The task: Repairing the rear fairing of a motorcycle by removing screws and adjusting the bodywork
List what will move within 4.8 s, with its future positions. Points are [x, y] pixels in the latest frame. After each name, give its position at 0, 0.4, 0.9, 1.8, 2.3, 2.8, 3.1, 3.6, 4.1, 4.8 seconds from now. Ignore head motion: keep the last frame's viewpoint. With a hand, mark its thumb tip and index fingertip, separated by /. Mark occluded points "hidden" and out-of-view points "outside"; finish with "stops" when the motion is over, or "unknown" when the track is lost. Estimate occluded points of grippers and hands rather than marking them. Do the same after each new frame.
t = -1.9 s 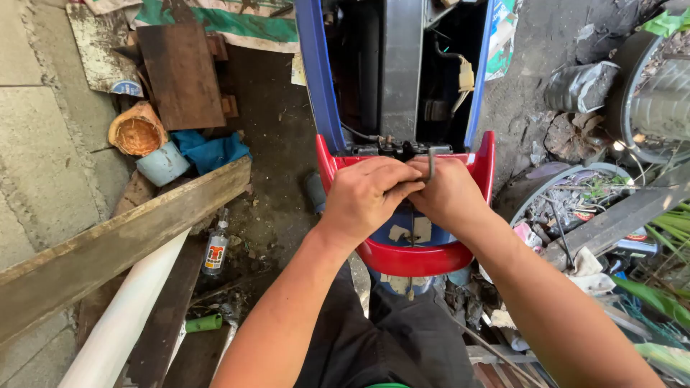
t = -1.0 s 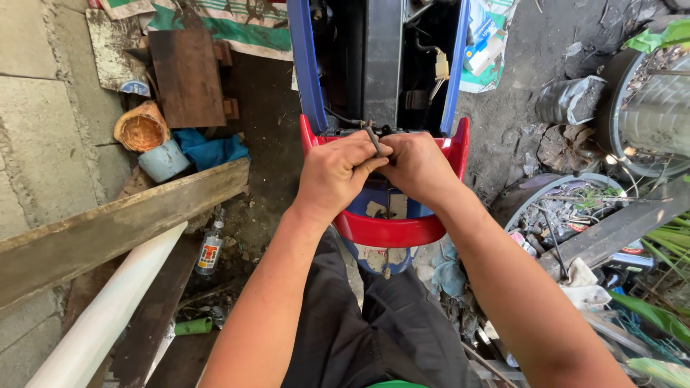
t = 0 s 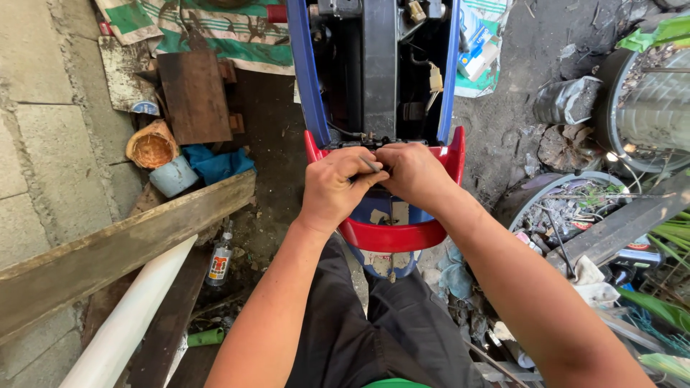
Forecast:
metal L-shaped hex key: [371, 165] [393, 177] [378, 160] hidden hidden [377, 158] [368, 152] [372, 150] [368, 148] [376, 145]
left hand: [386, 168]/[381, 168] [387, 172]/[385, 168] [391, 176]/[390, 171] [387, 171]/[386, 172] [387, 162]/[377, 155] [385, 147]/[379, 140] [392, 143]/[372, 145] [386, 142]/[369, 147] [383, 144]/[373, 152] [385, 143]/[373, 145]
right hand: [379, 171]/[377, 169] [381, 176]/[380, 172] [391, 177]/[383, 169] [395, 193]/[398, 180] [379, 161]/[363, 134] [400, 176]/[363, 154] [372, 160]/[381, 147] [381, 143]/[377, 126] [377, 154]/[369, 147] [383, 132]/[378, 128]

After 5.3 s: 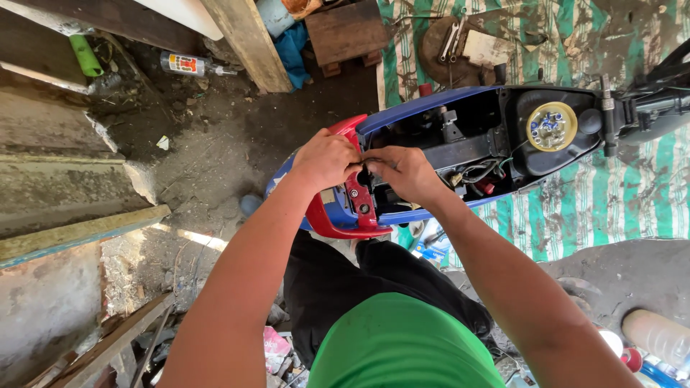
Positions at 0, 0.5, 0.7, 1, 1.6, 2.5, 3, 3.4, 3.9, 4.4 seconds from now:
metal L-shaped hex key: [369, 161] [366, 163] [364, 163] [357, 163] [377, 194] [376, 208] [373, 196] [354, 193] [396, 173] [360, 193]
left hand: [361, 170]/[358, 164] [360, 171]/[358, 166] [360, 173]/[355, 169] [356, 172]/[352, 168] [349, 158]/[351, 155] stops
right hand: [371, 167]/[366, 156] [365, 170]/[359, 159] [364, 170]/[360, 159] [363, 160]/[360, 153] [391, 196]/[381, 188] [375, 211]/[369, 205] [378, 197]/[375, 190] [355, 194]/[353, 191] [357, 199]/[356, 200] [360, 201]/[362, 190]

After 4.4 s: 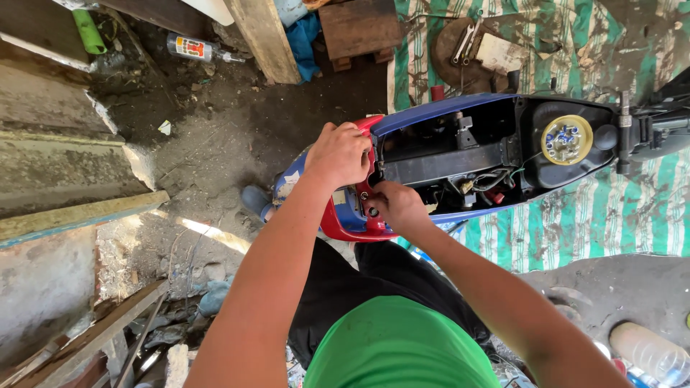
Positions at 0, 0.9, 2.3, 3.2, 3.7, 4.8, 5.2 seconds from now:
metal L-shaped hex key: [370, 195] [371, 219] [382, 233] [369, 203] [369, 206] [363, 190] [363, 191]
right hand: [370, 203]/[372, 192] [372, 245]/[377, 231] [368, 218]/[367, 212] [370, 208]/[370, 198] [376, 215]/[374, 207] [371, 184]/[363, 196] [379, 185]/[366, 193]

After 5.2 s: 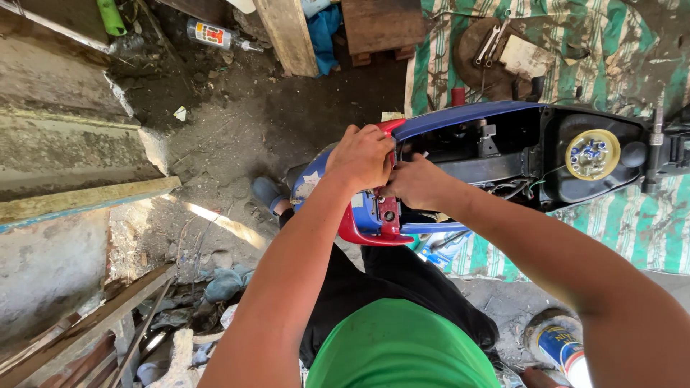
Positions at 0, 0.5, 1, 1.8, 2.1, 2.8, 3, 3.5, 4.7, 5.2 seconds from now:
metal L-shaped hex key: [381, 195] [384, 195] [382, 210] [398, 199] [422, 169] [395, 185] [402, 180] [413, 185] [403, 167] [405, 173]
right hand: [398, 191]/[383, 197] [397, 196]/[389, 196] [395, 215]/[404, 207] [400, 205]/[399, 197] [414, 174]/[411, 170] [388, 185]/[386, 178] [388, 185]/[391, 178] [390, 184]/[389, 180] [388, 172]/[388, 174] [391, 168]/[390, 173]

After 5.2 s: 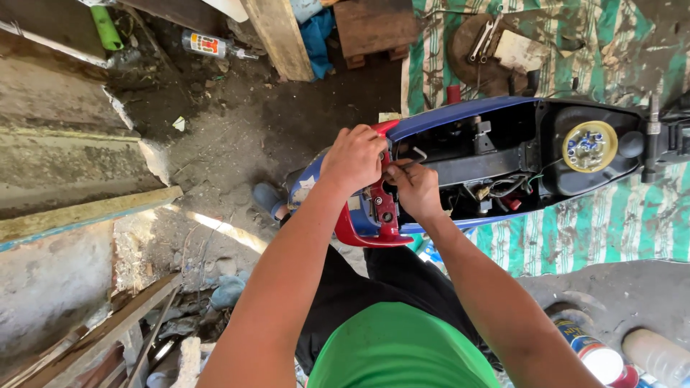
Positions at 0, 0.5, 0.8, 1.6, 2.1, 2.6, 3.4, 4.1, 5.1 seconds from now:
metal L-shaped hex key: [401, 171] [383, 185] [377, 187] [403, 161] [415, 152] [447, 190] [402, 251] [376, 166] [369, 158]
left hand: [378, 157]/[384, 149] [374, 151]/[386, 144] [377, 154]/[385, 147] [378, 153]/[385, 149] [380, 177]/[385, 164] [381, 174]/[379, 175] [394, 238]/[398, 243] [354, 257]/[347, 274] [327, 250]/[321, 265]
right hand: [387, 167]/[385, 172] [385, 185]/[381, 174] [384, 187]/[381, 178] [389, 173]/[390, 168] [396, 167]/[396, 166] [424, 204]/[419, 197] [402, 255]/[402, 246] [383, 169]/[374, 158] [371, 163]/[369, 152]

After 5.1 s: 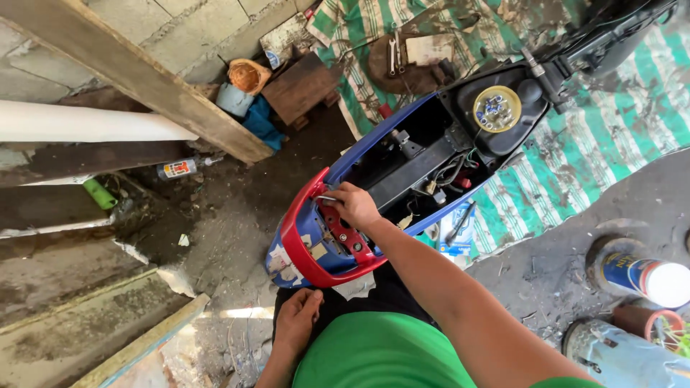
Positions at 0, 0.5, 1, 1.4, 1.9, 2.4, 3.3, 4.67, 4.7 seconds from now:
metal L-shaped hex key: [327, 198] [328, 201] [330, 203] [329, 196] [329, 202] [328, 199] [329, 194] [395, 317] [393, 319]
left hand: [319, 292]/[320, 307] [266, 214]/[265, 227] [308, 189]/[310, 197] [305, 192]/[309, 199] [309, 190]/[308, 210] [309, 187]/[306, 207] [308, 180]/[301, 202] [389, 267]/[398, 290] [388, 271]/[398, 293]
right hand: [331, 202]/[324, 194] [328, 205]/[324, 198] [330, 205]/[326, 201] [328, 204]/[328, 195] [329, 203]/[324, 196] [328, 202]/[325, 195] [330, 200]/[333, 193] [474, 343]/[477, 344] [479, 352]/[482, 354]

